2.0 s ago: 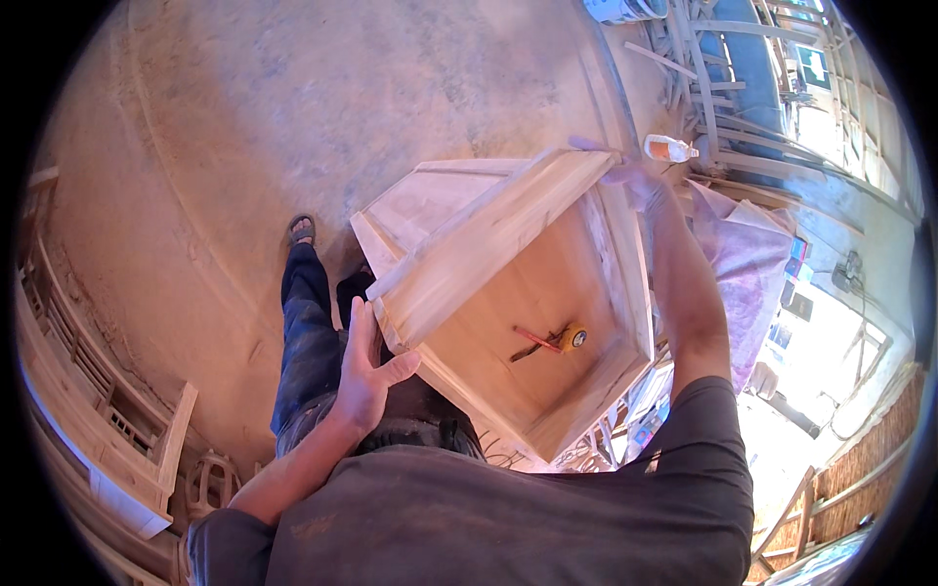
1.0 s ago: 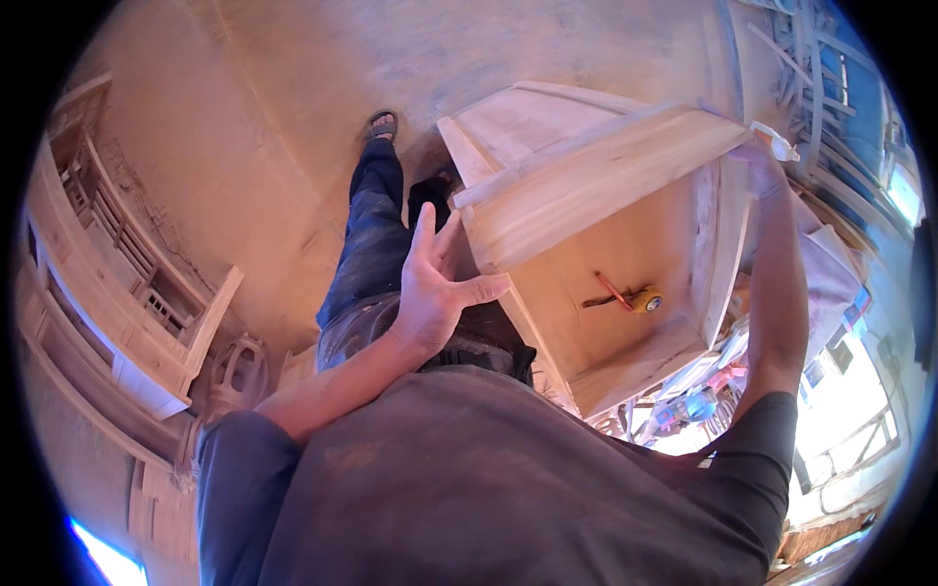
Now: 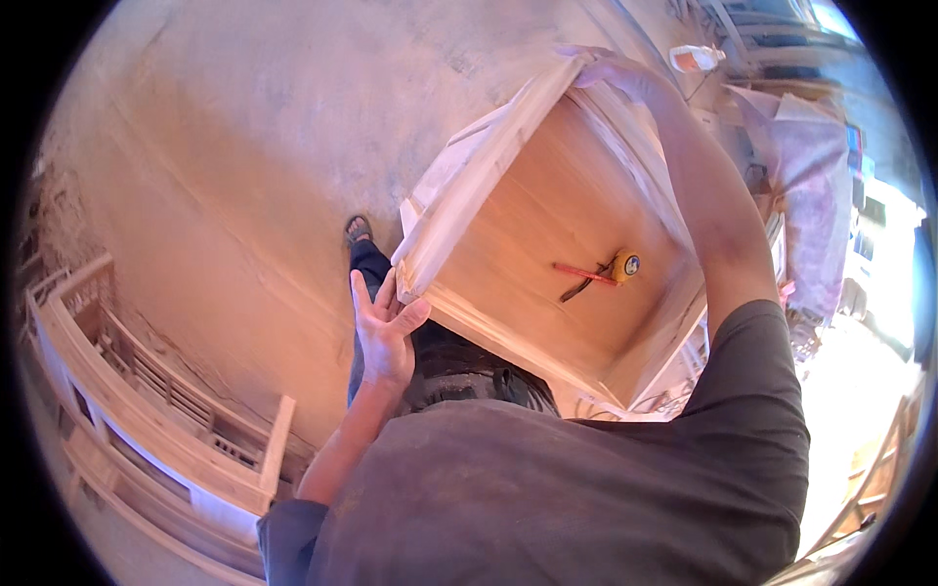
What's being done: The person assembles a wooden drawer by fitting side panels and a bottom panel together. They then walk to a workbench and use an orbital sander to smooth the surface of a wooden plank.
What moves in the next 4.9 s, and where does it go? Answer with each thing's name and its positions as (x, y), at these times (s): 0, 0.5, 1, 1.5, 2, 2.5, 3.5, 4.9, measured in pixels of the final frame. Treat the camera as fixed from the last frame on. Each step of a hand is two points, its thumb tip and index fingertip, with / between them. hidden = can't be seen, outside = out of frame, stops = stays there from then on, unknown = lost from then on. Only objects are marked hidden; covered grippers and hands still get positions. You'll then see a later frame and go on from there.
short wooden side board: (481, 173) (507, 180) stops
left hand: (425, 304)/(360, 276) (399, 295)/(348, 257) (392, 285)/(354, 246) (340, 381)/(327, 343) (418, 543)/(414, 522) outside outside (525, 411)/(525, 391)
right hand: (581, 83)/(562, 53) (722, 255)/(741, 217) (531, 457)/(529, 463) (475, 437)/(484, 420) (469, 462)/(473, 447) (477, 462)/(483, 449) (535, 452)/(540, 441) (577, 266)/(578, 256)

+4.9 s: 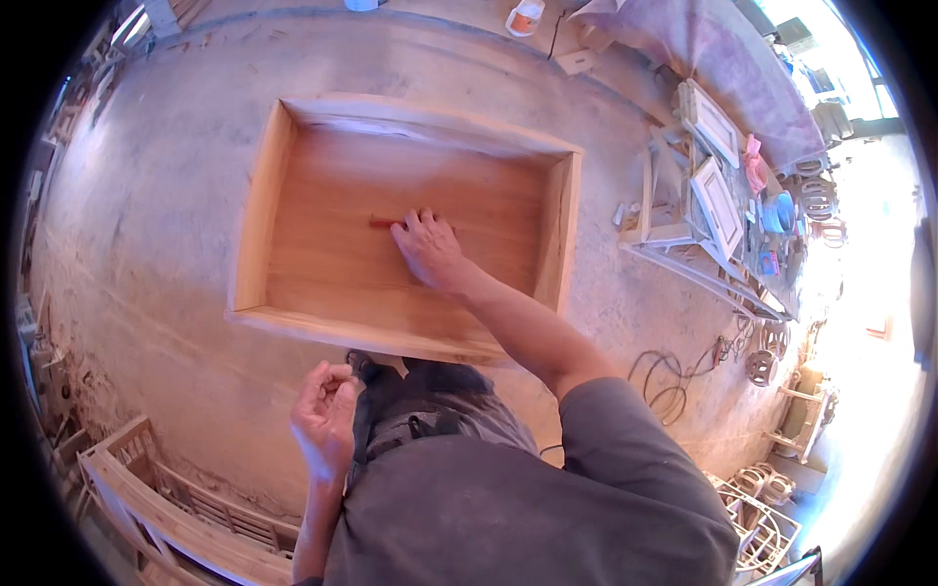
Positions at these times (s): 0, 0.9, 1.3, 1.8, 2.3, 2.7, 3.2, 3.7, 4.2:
yellow tape measure: hidden hidden hidden hidden hidden (331, 404) (342, 397) (336, 376) (389, 296)
red pencil: (387, 224) (380, 231) (371, 233) (268, 379) (255, 400) (269, 394) (287, 387) (277, 368) (281, 268)
short wooden side board with dark streak: (558, 234) (558, 234) (558, 234) (558, 234) (558, 234) (558, 234) (565, 249) (551, 253) (397, 229)
left hand: (345, 385)/(338, 365) (356, 398)/(348, 381) (351, 385)/(349, 367) (325, 404)/(326, 369) (316, 409)/(299, 359) (333, 412)/(318, 369) (346, 407)/(333, 365) (333, 380)/(339, 357) (359, 283)/(364, 260)
right hand: (410, 242)/(404, 232) (416, 239)/(414, 232) (410, 244)/(410, 236) (314, 395)/(310, 377) (298, 427)/(286, 384) (546, 304)/(579, 267) (565, 308)/(575, 303) (590, 319)/(591, 304) (505, 290)/(493, 272)

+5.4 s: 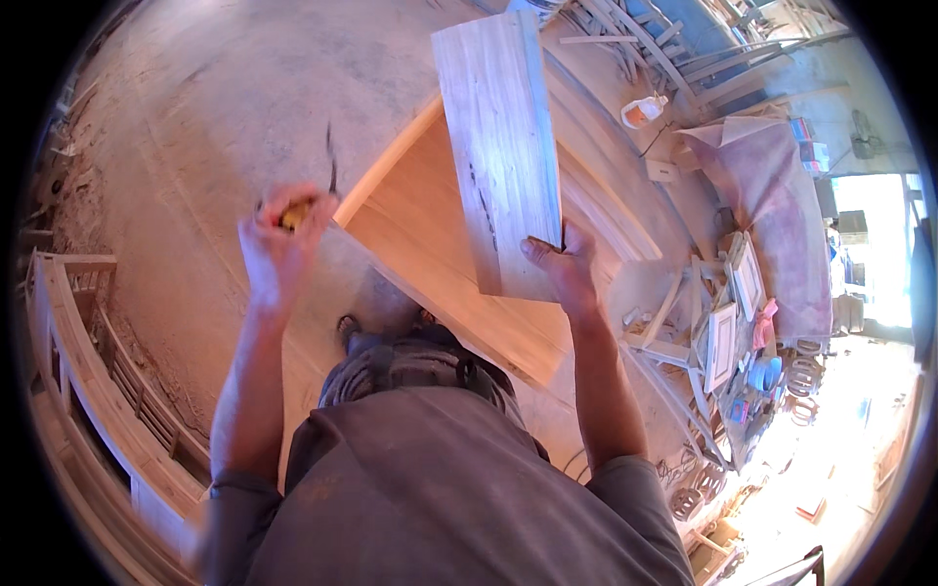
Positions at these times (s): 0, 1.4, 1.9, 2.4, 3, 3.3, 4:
yellow tape measure: (295, 215) hidden hidden hidden (285, 220) (301, 157) (388, 81)
red pencil: hidden (388, 138) (431, 197) (438, 203) (344, 195) (357, 128) (465, 102)
short wooden side board: (388, 161) (388, 161) (440, 163) (447, 163) hidden hidden hidden
short wooden side board with dark streak: (501, 158) (476, 296) (554, 226) hidden hidden hidden hidden
long pale wooden board: (447, 300) (481, 313) (543, 253) (531, 229) (475, 226) (463, 226) (448, 188)
left hand: (326, 202)/(317, 202) (382, 171)/(360, 158) (424, 220)/(396, 188) (428, 228)/(404, 200) (308, 191)/(320, 200) (323, 130)/(333, 141) (424, 83)/(423, 100)
right hand: (523, 242)/(527, 226) (552, 332)/(549, 313) (582, 304)/(585, 287) (534, 256)/(538, 246) (481, 261)/(515, 249) (456, 256)/(498, 246) (445, 89)/(440, 90)

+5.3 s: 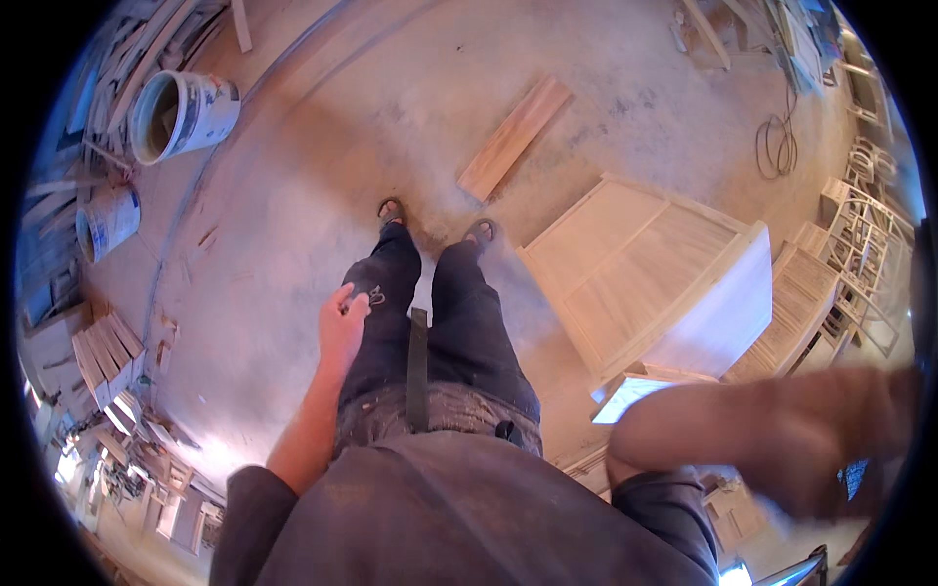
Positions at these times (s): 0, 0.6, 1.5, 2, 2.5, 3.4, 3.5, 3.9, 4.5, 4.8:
yellow tape measure: hidden (345, 294) (398, 224) (587, 324) (649, 343) (578, 363) (561, 374) (470, 464) (404, 517) (384, 532)
long knotty wooden board: (514, 139) (514, 139) (499, 181) (643, 340) (670, 400) (624, 414) (599, 424) (485, 528) (394, 554) (304, 521)
left hand: (363, 296)/(362, 296) (351, 287)/(350, 278) (406, 194)/(414, 209) (593, 354)/(592, 335) (647, 364)/(657, 336) (589, 378)/(599, 361) (575, 380)/(586, 370) (510, 442)/(511, 438) (411, 522)/(406, 520) (379, 534)/(376, 530)
right hand: (815, 253)/(856, 231) (461, 187)/(497, 187) (513, 281)/(460, 222) (502, 428)/(504, 395) (595, 402)/(586, 397) (539, 445)/(547, 423) (510, 459)/(520, 435) (389, 517)/(411, 499) (359, 537)/(352, 528) (296, 500)/(279, 491)

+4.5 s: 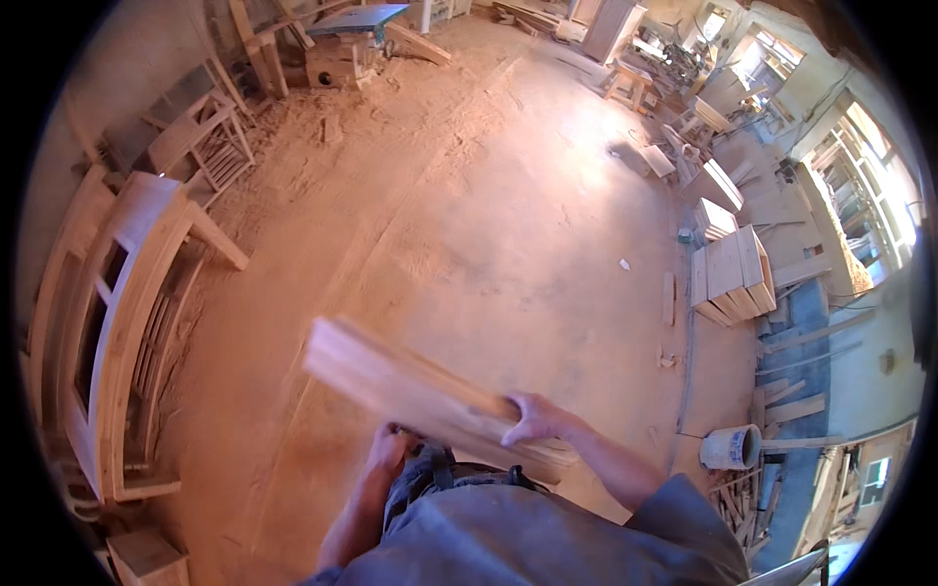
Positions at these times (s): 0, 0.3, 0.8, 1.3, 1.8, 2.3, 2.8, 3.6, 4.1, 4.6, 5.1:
yellow tape measure: (417, 411) (422, 308) hidden hidden hidden hidden hidden hidden (467, 1) outside hidden
long knotty wooden board: (432, 398) (569, 345) (552, 262) (534, 155) (530, 104) (542, 72) (527, 52) (517, 22) (512, 20) (518, 13) (516, 8)
left hand: (417, 441)/(420, 426) (429, 298)/(432, 290) (346, 316)/(341, 317) (395, 138)/(391, 142) (436, 82)/(432, 83) (443, 80)/(440, 83) (489, 9)/(485, 10) (462, 24)/(460, 24) outside outside outside
right hand: (510, 445)/(506, 403) (577, 382)/(596, 372) (562, 300)/(564, 307) (548, 180)/(552, 190) (539, 117)/(542, 126) (547, 80)/(553, 87) (532, 58)/(534, 63) (520, 26)/(525, 31) (512, 21)/(512, 25) (519, 15)/(524, 19) (514, 10)/(516, 12)

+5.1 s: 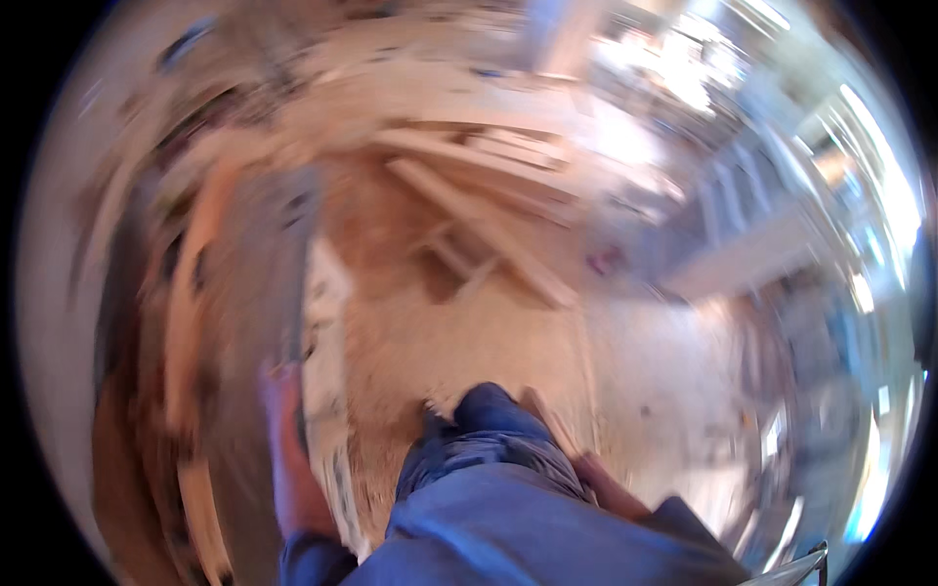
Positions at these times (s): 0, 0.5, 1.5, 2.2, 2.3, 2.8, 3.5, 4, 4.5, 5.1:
long knotty wooden board: (551, 425) (511, 355) (427, 208) (392, 192) (380, 172) (376, 104) (351, 104) (375, 54) (352, 76) hidden
left hand: (286, 365)/(266, 360) (253, 271)/(242, 263) (309, 146)/(310, 148) (285, 156)/(287, 158) (279, 149)/(281, 151) (287, 94)/(289, 95) (303, 58)/(303, 60) (318, 42)/(318, 46) (337, 25)/(338, 29) (293, 53)/(293, 54)
right hand: (562, 464)/(568, 464) (472, 404)/(474, 403) (410, 229)/(413, 242) (383, 208)/(385, 218) (372, 186)/(372, 197) (357, 114)/(361, 124) (339, 105)/(341, 113) (354, 57)/(355, 65) (337, 73)/(334, 82) unknown

